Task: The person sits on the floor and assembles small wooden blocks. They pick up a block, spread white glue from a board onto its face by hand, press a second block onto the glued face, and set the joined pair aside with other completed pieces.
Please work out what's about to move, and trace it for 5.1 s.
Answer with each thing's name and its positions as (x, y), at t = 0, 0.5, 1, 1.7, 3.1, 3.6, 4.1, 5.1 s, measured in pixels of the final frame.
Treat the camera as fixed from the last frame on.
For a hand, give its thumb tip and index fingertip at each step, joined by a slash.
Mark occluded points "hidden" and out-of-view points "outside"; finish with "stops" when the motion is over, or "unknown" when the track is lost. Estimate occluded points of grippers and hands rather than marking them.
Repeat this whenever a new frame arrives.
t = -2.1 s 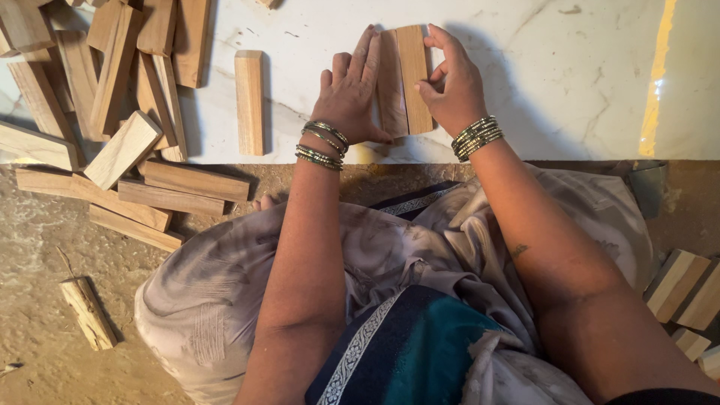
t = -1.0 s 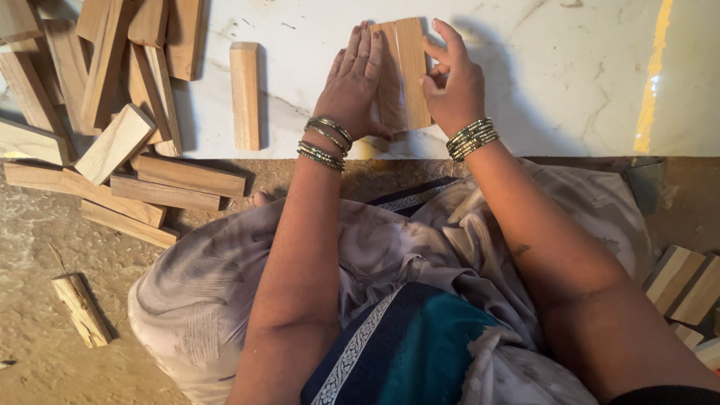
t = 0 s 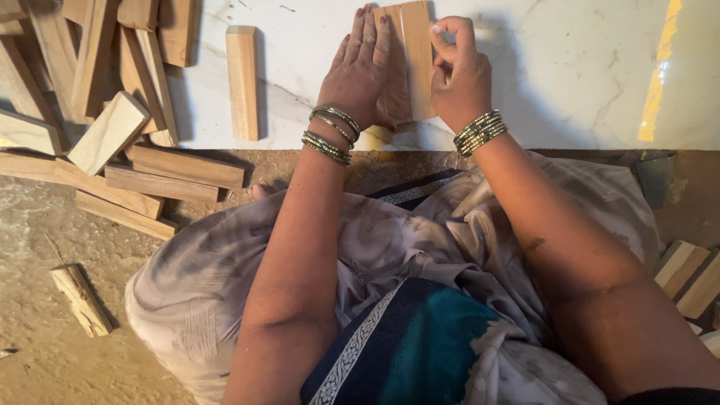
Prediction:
glued pair of wooden blocks: (406, 62) (410, 58) (411, 61) (413, 60) (414, 54) (417, 55) (416, 52) (412, 47)
left hand: (393, 129)/(379, 14) (401, 123)/(384, 7) (407, 120)/(388, 7) (403, 120)/(386, 5) (383, 11)/outside (398, 34)/outside (403, 39)/outside (404, 42)/outside
right hand: (439, 63)/(440, 29) (445, 33)/outside (445, 34)/(412, 9) (448, 69)/(420, 67) (475, 15)/outside (433, 53)/outside (430, 59)/outside (424, 47)/outside

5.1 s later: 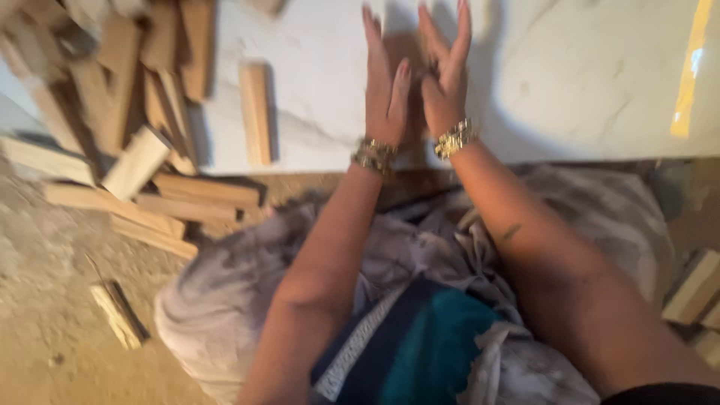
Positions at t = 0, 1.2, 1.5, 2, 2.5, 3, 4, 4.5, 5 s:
glued pair of wooden blocks: (412, 73) (592, 23) outside outside outside outside stops
pale wooden block: hidden hidden outside outside outside outside (396, 77) (394, 93) (394, 93)
left hand: (405, 67)/(368, 20) (193, 63)/(189, 25) (226, 54)/(214, 18) (242, 57)/(236, 25) (211, 49)/(212, 13) (238, 23)/outside (401, 142)/(420, 124) (360, 134)/(363, 86) (376, 132)/(375, 81)
right hand: (426, 69)/(467, 3) (587, 51)/outside outside outside outside (467, 125)/(498, 68) (465, 96)/(488, 39) (429, 33)/outside outside

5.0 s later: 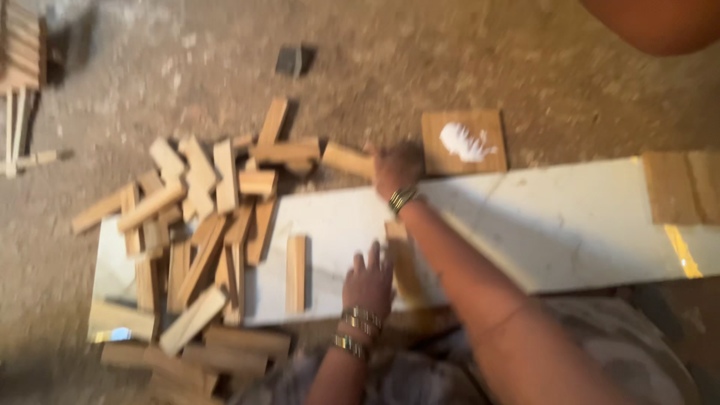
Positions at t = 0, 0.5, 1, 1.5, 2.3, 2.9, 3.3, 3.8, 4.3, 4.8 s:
pale wooden block: (403, 261) (405, 257) (408, 256) (410, 254) stops
golden-brown wooden block: (352, 162) (441, 241) (433, 246) (428, 247) (425, 247) (424, 245) (423, 241) (428, 244) stops
left hand: (391, 293)/(385, 253) (406, 303)/(388, 227) (411, 299)/(388, 228) (414, 298)/(390, 218) (412, 297)/(388, 222) (412, 295)/(391, 220) (411, 289)/(389, 220) (415, 293)/(394, 218) (416, 298)/(395, 218) (417, 302)/(395, 222)
right hand: (378, 161)/(371, 141) (445, 271)/(461, 240) (437, 257)/(443, 223) (432, 256)/(438, 225) (432, 258)/(436, 229) (430, 256)/(434, 225) (431, 254)/(436, 224) (435, 253)/(441, 222) stops

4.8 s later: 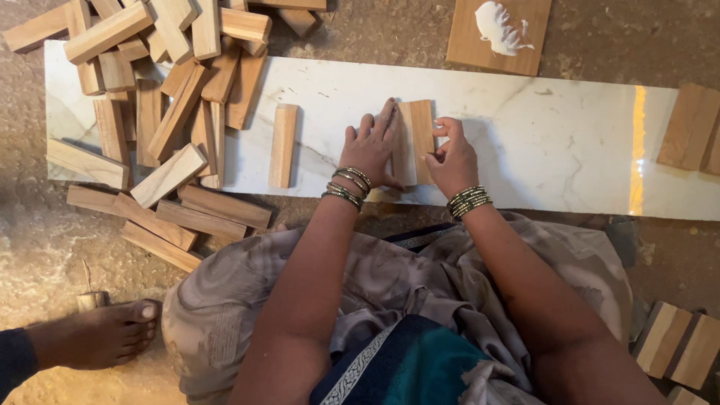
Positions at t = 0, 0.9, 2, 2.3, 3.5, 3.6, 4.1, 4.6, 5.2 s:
pale wooden block: (404, 144) (381, 145) (416, 128) (424, 133) (422, 131) (421, 131) (422, 131) (419, 129) (415, 125)
golden-brown wooden block: (423, 142) (460, 132) stops
left hand: (397, 195)/(392, 112) (396, 144)/(359, 98) (406, 119)/(416, 113) (416, 121)/(430, 116) (415, 121)/(430, 115) (415, 123)/(431, 115) (414, 123)/(430, 116) (412, 121)/(427, 116) (407, 119)/(422, 112)
right hand: (424, 158)/(439, 122) (506, 90)/(508, 60) (485, 127)/(473, 105) (476, 133)/(460, 107) (466, 129)/(459, 95) (466, 128)/(459, 94) (456, 139)/(443, 111) (457, 139)/(428, 124) (446, 148)/(418, 136)

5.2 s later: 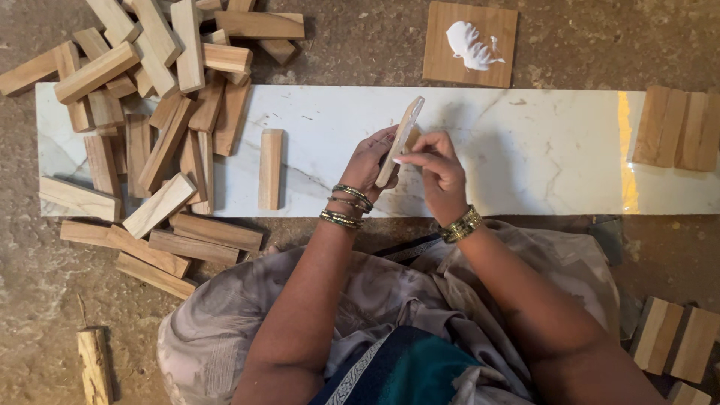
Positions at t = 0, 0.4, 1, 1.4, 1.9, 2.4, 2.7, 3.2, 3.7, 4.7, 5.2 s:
pale wooden block: (399, 142) (398, 139) (399, 139) (396, 136) (388, 135) (383, 136) (378, 145) (379, 155) (384, 157) stops
golden-brown wooden block: (414, 137) (414, 137) (414, 137) (414, 137) (414, 137) (414, 137) (425, 154) (419, 150) (410, 151) stops
left hand: (391, 136)/(405, 128) (389, 135)/(403, 128) (388, 133)/(401, 125) (385, 133)/(399, 125) (377, 132)/(390, 124) (373, 134)/(378, 122) (373, 153)/(360, 127) (390, 192)/(355, 130) (386, 208)/(362, 124) (389, 209)/(368, 121) (391, 209)/(371, 121)
right hand: (430, 162)/(402, 153) (427, 170)/(396, 142) (427, 162)/(397, 145) (424, 170)/(395, 155) (412, 180)/(383, 176) (418, 173)/(399, 173) (424, 163)/(436, 121) (409, 157)/(421, 121) (411, 154)/(419, 123) stops

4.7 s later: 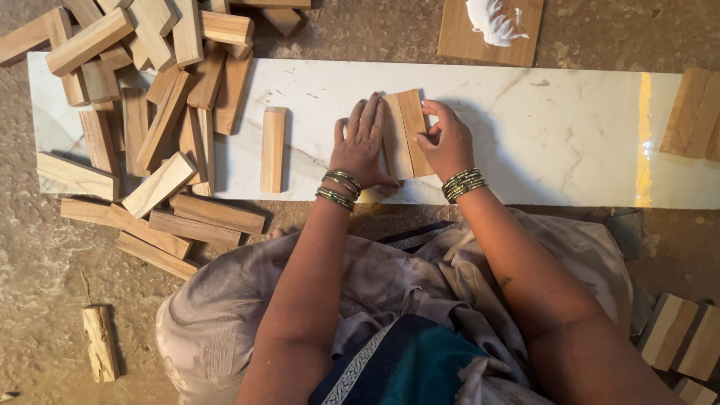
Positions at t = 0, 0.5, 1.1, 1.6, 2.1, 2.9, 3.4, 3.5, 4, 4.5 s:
pale wooden block: (396, 137) (396, 138) (397, 138) (396, 138) (392, 135) (515, 93) (616, 112) (617, 113) (629, 110) (638, 112)
golden-brown wooden block: (416, 133) (415, 134) (415, 133) (413, 133) (414, 131) (540, 93) (644, 112) (646, 112) (657, 109) (664, 108)
left hand: (395, 193)/(376, 100) (397, 194)/(379, 100) (398, 194)/(380, 102) (399, 194)/(380, 102) (393, 175)/(369, 88) (360, 132)/(341, 85) stops
right hand: (415, 138)/(426, 104) (415, 138)/(425, 103) (417, 140)/(425, 100) (418, 140)/(426, 96) (406, 141)/(441, 91) (507, 110)/(581, 59) (600, 119)/(679, 90) (601, 117)/(678, 91) (619, 116)/(691, 86) (626, 117)/(696, 90)

